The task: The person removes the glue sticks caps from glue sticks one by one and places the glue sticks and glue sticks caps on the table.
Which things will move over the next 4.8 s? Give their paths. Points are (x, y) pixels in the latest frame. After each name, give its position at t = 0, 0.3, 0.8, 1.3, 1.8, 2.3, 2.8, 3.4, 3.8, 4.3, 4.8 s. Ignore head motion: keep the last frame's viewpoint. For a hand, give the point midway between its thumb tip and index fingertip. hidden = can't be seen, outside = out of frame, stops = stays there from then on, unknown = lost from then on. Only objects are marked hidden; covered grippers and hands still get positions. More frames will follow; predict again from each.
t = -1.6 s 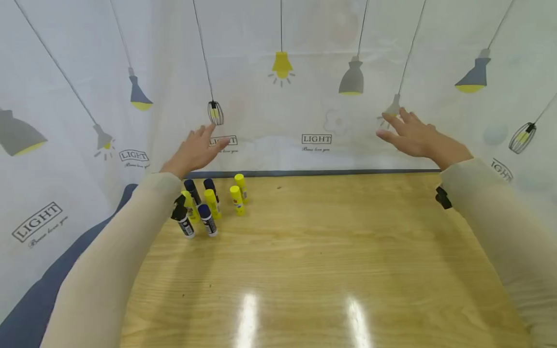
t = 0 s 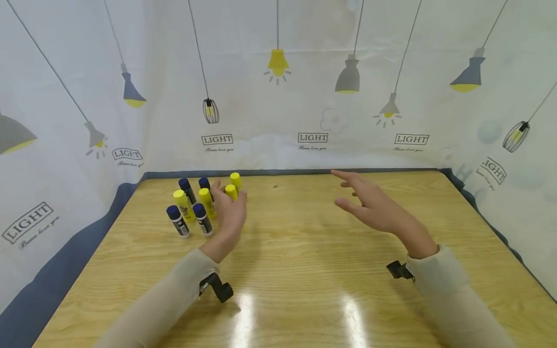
yellow glue stick: (232, 196) (239, 199) (249, 203) (271, 210) (291, 213) (300, 222) (306, 226) (307, 224) (307, 221) stops
yellow glue stick cap: (231, 189) (238, 191) (246, 190) (270, 193) (293, 195) (307, 206) (318, 212) stops
left hand: (235, 183) (242, 192) (255, 193) (276, 195) (298, 204) (308, 219) (314, 224) (314, 222) stops
right hand: (331, 185) (329, 189) (326, 193) (316, 197) (309, 195) (312, 197) (311, 203) (313, 213) (317, 215) stops

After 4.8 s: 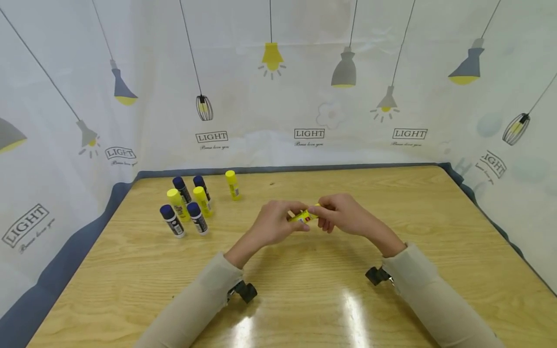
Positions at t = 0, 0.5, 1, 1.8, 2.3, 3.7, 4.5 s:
right hand: (313, 214) (313, 211) (313, 214) (314, 214) (313, 213) (314, 212) (321, 205)

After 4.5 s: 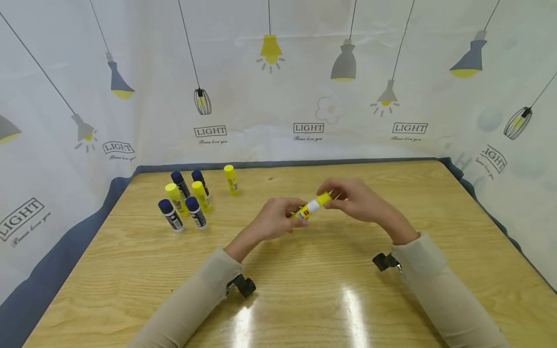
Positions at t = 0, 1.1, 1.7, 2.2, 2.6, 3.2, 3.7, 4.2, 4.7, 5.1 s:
yellow glue stick: (304, 213) (308, 197) (305, 182) stops
yellow glue stick cap: (324, 199) (338, 189) (339, 190) (340, 190) (340, 189) (350, 178) (363, 179) (367, 185) stops
left hand: (309, 214) (312, 195) (307, 179) (305, 185) (294, 192) (266, 179) (239, 164) (232, 165) (235, 173) (236, 174)
right hand: (320, 201) (333, 192) (333, 193) (334, 192) (336, 190) (347, 179) (360, 179) (363, 183) stops

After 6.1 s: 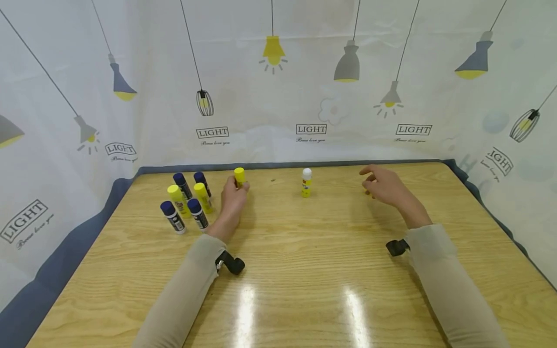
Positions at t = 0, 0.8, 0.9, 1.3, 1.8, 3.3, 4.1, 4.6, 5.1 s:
yellow glue stick: (240, 183) (273, 191) (277, 193) (293, 206) (299, 218) (302, 214) stops
yellow glue stick cap: (239, 173) (278, 181) (282, 182) (302, 195) (310, 211) (314, 206) (314, 204) stops
left hand: (247, 179) (280, 189) (284, 191) (299, 207) (308, 218) stops
right hand: (357, 177) (335, 188) (332, 189) (318, 194) (308, 202) (307, 209) (309, 204) stops

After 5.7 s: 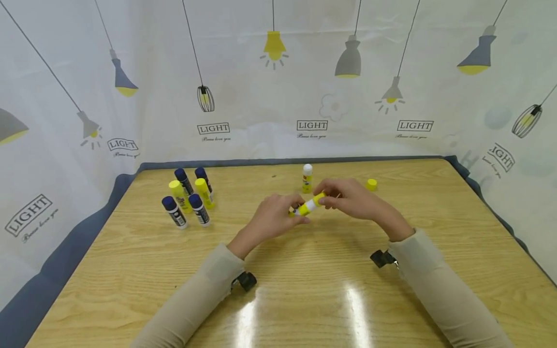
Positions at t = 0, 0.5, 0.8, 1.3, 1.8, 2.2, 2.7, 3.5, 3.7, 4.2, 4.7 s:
yellow glue stick: (303, 210) (304, 209) (311, 205) (328, 191) (333, 179) stops
yellow glue stick cap: (319, 198) (327, 196) (335, 193) (358, 176) (358, 177) (357, 177) (363, 175) (382, 173) (386, 174) (390, 179) (391, 184)
left hand: (306, 213) (310, 208) (318, 204) (330, 191) (332, 179) (331, 177) (328, 187) (308, 198) (293, 201) (252, 193) (217, 179)
right hand: (315, 198) (324, 195) (331, 192) (351, 176) (352, 177) (350, 177) (356, 175) (374, 171) (378, 172) (385, 176) (387, 181)

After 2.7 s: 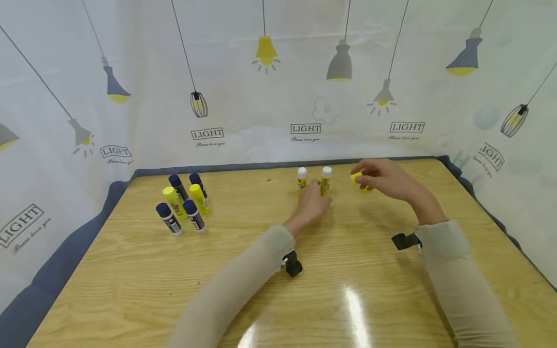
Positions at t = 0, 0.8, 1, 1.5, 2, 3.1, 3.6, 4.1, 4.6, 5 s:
yellow glue stick cap: (356, 177) (375, 175) (379, 175) (384, 181) (384, 185) stops
navy and white glue stick: (194, 216) (194, 216) (194, 216) (194, 216) (194, 216) (193, 216) (197, 215) (206, 213) (211, 213) (220, 216)
left hand: (323, 189) (302, 200) (288, 204) (246, 197) (211, 184) (204, 198) (207, 205) (219, 208) (226, 216) (234, 219)
right hand: (350, 176) (368, 173) (372, 174) (379, 177) (381, 182) (382, 177) (380, 165) (372, 164) (367, 164) (360, 165)

